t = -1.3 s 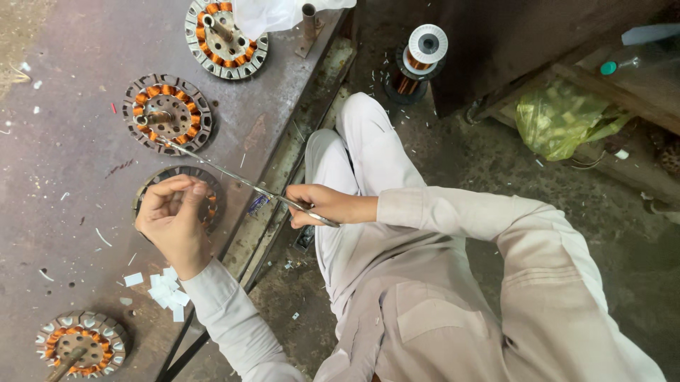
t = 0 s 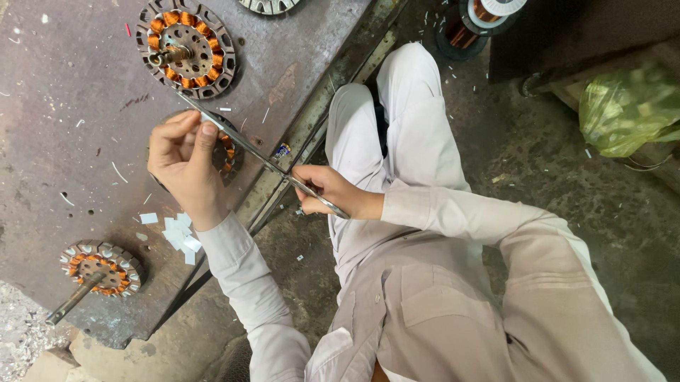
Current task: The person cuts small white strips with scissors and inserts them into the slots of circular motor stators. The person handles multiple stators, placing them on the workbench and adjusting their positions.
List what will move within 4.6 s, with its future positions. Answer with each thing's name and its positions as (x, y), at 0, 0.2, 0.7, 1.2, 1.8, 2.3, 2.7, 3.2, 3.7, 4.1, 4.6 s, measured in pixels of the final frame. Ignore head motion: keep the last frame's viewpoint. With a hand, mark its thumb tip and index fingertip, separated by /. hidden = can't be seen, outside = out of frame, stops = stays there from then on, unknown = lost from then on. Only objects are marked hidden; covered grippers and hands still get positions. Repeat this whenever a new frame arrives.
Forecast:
long metal scissors: (272, 167) (272, 164) (268, 161) (265, 157) (267, 161) (303, 198) (410, 287) stops
small white strip: (206, 119) (206, 117) (206, 114) (210, 116) (189, 114) (165, 135) (182, 146) (160, 132) (157, 129) (141, 128) (154, 140)
left hand: (209, 122)/(192, 118) (211, 123)/(197, 119) (209, 121)/(194, 115) (215, 124)/(200, 119) (187, 118)/(171, 100) (159, 140)/(145, 128) (183, 146)/(164, 138) (162, 139)/(147, 134) (159, 139)/(151, 135) (149, 131)/(146, 134) (148, 140)/(133, 153)
right hand: (302, 207)/(307, 198) (306, 205)/(310, 196) (302, 203)/(303, 194) (299, 199)/(304, 193) (291, 206)/(294, 197) (331, 249)/(346, 239) (465, 306)/(451, 283) (296, 217)/(292, 204) (166, 130)/(160, 125) (150, 124)/(148, 121) (159, 145)/(145, 137)

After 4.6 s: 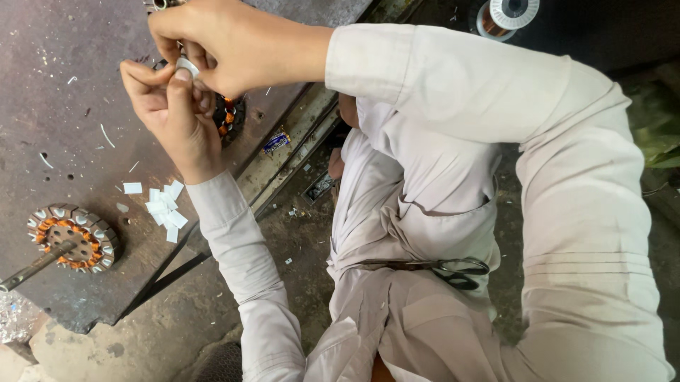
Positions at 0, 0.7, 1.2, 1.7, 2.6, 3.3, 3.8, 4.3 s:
small white strip: (187, 67) (165, 112) (179, 138) (195, 137) hidden (146, 141) (142, 133) (127, 135)
black stator with copper coils: (207, 109) (194, 130) (201, 137) (208, 144) (268, 174) (189, 147) (189, 139) (177, 144)
left hand: (179, 71)/(160, 83) (174, 129)/(145, 107) (192, 128)/(155, 111) (209, 136)/(174, 123) (281, 190)/(253, 189) (157, 142)/(143, 124) (164, 153)/(135, 139) (159, 164)/(116, 160)
right hand: (195, 69)/(184, 54) (167, 106)/(177, 97) (177, 117)/(185, 111) (204, 140)/(187, 117) (311, 178)/(270, 172) (181, 118)/(156, 113) (201, 105)/(164, 91) (218, 108)/(177, 87)

